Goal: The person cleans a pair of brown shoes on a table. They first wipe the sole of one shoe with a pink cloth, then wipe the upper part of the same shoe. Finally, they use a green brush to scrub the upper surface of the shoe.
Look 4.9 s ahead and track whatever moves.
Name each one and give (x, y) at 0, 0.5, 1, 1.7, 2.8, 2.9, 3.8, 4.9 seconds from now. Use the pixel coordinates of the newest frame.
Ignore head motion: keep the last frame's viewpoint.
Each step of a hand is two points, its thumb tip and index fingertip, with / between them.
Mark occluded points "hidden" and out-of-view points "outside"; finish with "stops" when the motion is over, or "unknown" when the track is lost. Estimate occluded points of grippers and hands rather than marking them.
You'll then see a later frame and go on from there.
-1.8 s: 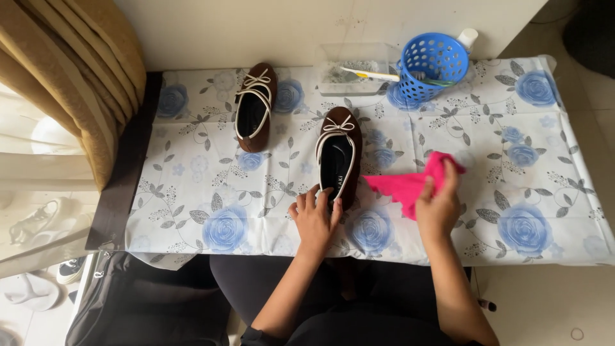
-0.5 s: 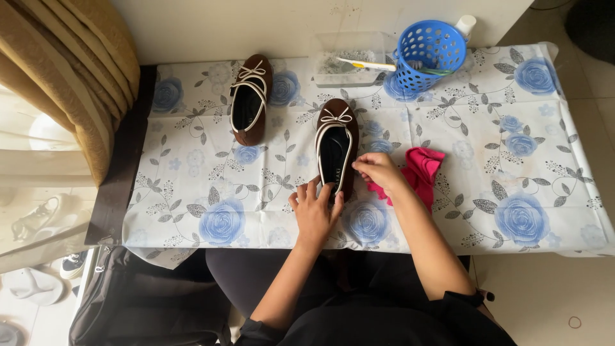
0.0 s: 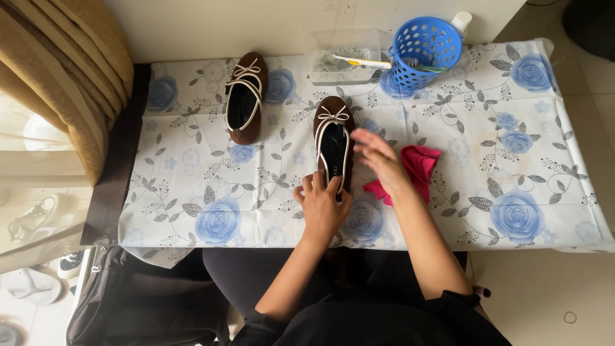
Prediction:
pink cloth: (415, 173) (391, 184) (369, 206) (379, 188) (403, 172) (423, 172) (425, 185) (425, 185)
left hand: (340, 195)/(339, 184) (342, 194)/(336, 171) (361, 168)/(341, 163) (351, 166)/(346, 167) (346, 162)/(343, 170) stops
right hand: (362, 148)/(358, 129) (391, 191)/(386, 179) (371, 212)/(367, 191) (378, 197)/(386, 176) (401, 188)/(405, 164) (391, 194)/(402, 159) (354, 175)/(356, 172) (374, 165)/(373, 166)

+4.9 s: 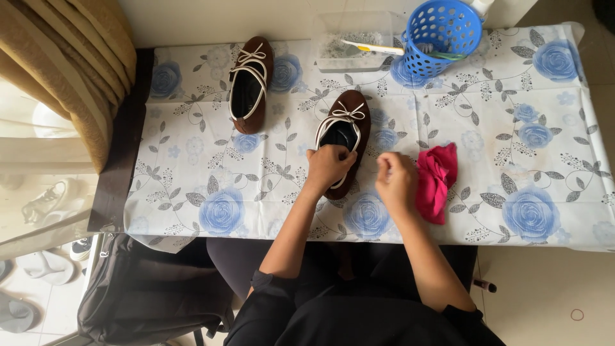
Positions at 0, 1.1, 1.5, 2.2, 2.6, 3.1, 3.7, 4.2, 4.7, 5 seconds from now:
brown shoe with white bow: (343, 140) (337, 136) (337, 142) (340, 152) (337, 142) (329, 153) (343, 153) (363, 141) (367, 155) (364, 167)
pink cloth: (435, 181) (353, 164) (371, 140) (346, 110) (405, 108) (347, 112) (380, 92) (346, 157) (429, 89) (367, 126)
left hand: (354, 154)/(348, 166) (333, 164)/(330, 164) (335, 167)/(330, 167) (332, 136)/(315, 107) (350, 170)/(348, 156) (332, 171)/(300, 145) (315, 189)/(325, 167) (350, 199)/(357, 184) (345, 207)/(364, 189) (349, 208)/(367, 189)
right hand: (380, 158)/(380, 159) (355, 162)/(350, 154) (357, 126)/(364, 120) (348, 116)/(341, 104) (418, 76)/(409, 82) (346, 103)/(345, 91) (392, 69)/(388, 57) (342, 156)/(344, 145) (436, 66)/(446, 60) (362, 111)/(373, 103)

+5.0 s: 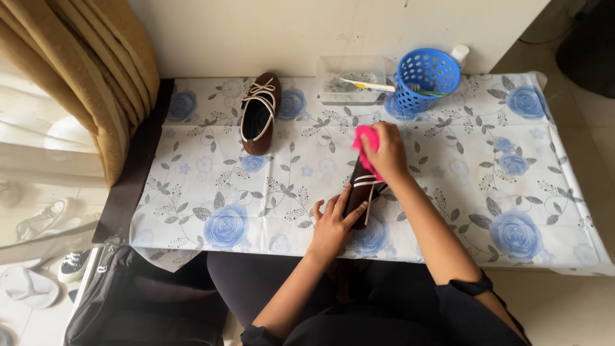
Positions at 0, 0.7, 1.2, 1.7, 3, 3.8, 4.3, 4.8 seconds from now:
brown shoe with white bow: (363, 185) (362, 168) (356, 172) (353, 177) (351, 176) stops
pink cloth: (366, 147) (348, 202) (342, 215) (377, 170) (398, 198) (343, 169) (359, 172) (367, 173)
left hand: (349, 224)/(366, 204) (349, 218)/(324, 190) (345, 213)/(339, 190) (359, 223)/(333, 200) (344, 168)/(345, 167) (333, 185)/(330, 161) (345, 183)/(323, 146) (344, 168)/(341, 171)
right hand: (361, 135)/(371, 128) (337, 215)/(336, 208) (346, 221)/(339, 211) (380, 170)/(381, 160) (397, 181)/(395, 177) (343, 178)/(338, 176) (351, 180)/(355, 171) (370, 194)/(370, 174)

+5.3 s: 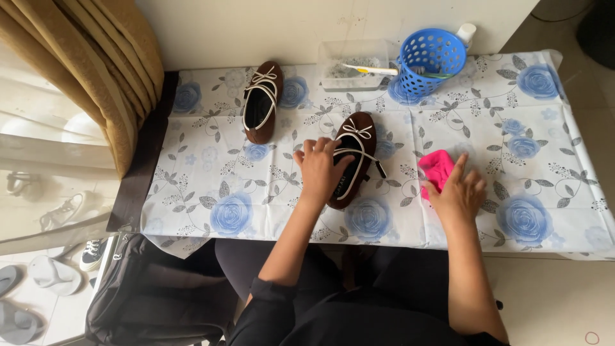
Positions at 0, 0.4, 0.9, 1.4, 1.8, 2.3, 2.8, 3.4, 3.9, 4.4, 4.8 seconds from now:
brown shoe with white bow: (352, 160) (352, 155) (350, 154) (351, 154) (351, 154) (350, 155) (350, 152) (320, 155) (286, 131) (273, 107) (231, 105)
brown shoe with white bow: (261, 102) (261, 102) (261, 102) (261, 102) (261, 102) (261, 102) (261, 102) (261, 102) (261, 102) (218, 110) (188, 154)
left hand: (350, 160)/(338, 145) (364, 180)/(354, 176) (354, 170)/(353, 171) (352, 170)/(353, 170) (353, 171)/(354, 171) (350, 171)/(352, 175) (366, 167)/(359, 174) (314, 169)/(309, 168) (251, 160)/(230, 132) (219, 150)/(210, 151) (200, 196)/(187, 204)
right hand: (425, 182)/(466, 154) (375, 171)/(379, 165) (366, 177)/(371, 166) (363, 179)/(364, 167) (362, 173)/(367, 164) (358, 175)/(366, 167) (348, 189)/(356, 169) (335, 186)/(350, 165) (296, 165)/(314, 138) (277, 134)/(296, 111) (233, 120)/(250, 103)

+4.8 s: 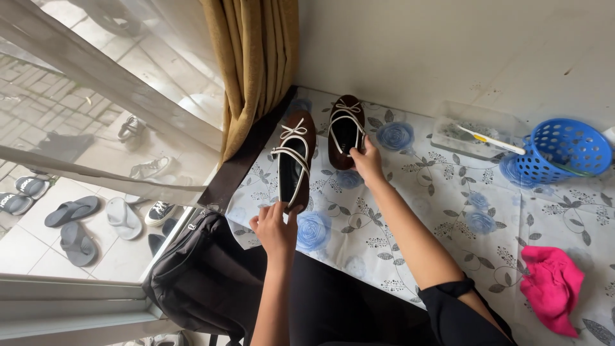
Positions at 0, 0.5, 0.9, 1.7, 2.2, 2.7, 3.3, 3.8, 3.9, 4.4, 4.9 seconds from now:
brown shoe with white bow: (294, 161) (382, 180) (449, 203) (445, 209) (446, 211) (439, 215) (444, 214) (445, 210) (442, 210) (442, 210) (436, 222)
green brush: (564, 167) (564, 167) (564, 167) (590, 153) (609, 142) (479, 129) (488, 127) (510, 144) (510, 161) (510, 232) (504, 228)
left hand: (301, 206)/(290, 209) (383, 224)/(371, 227) (454, 246)/(441, 245) (456, 257)/(444, 240) (464, 245)/(441, 209) (445, 196)/(435, 184) (442, 196)/(443, 186) (486, 257)/(470, 223) (463, 254)/(462, 231) (456, 238)/(446, 210) (429, 257)/(427, 238)
right hand: (349, 147)/(366, 135) (424, 182)/(426, 172) (497, 219)/(494, 207) (561, 147)/(571, 152) (598, 157)/(604, 157) (469, 139)/(474, 133) (489, 133)/(484, 133) (515, 155)/(509, 145) (514, 170)/(505, 159) (505, 253)/(511, 234) (500, 246)/(505, 229)

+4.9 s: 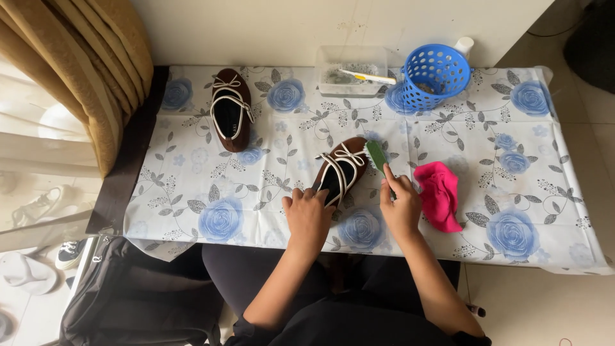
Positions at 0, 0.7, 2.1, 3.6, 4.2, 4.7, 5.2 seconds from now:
brown shoe with white bow: (339, 174) (337, 181) (330, 188) stops
green brush: (382, 165) (368, 176) (374, 174) (372, 183) (365, 168) (369, 179) (374, 167)
left hand: (332, 212)/(326, 195) (324, 213)/(321, 190) (355, 193)/(350, 181) stops
right hand: (386, 182)/(385, 166) (373, 193)/(367, 178) (378, 189)/(373, 175) (376, 202)/(373, 185) (367, 186)/(363, 169) (372, 201)/(367, 181) (376, 185)/(373, 167)

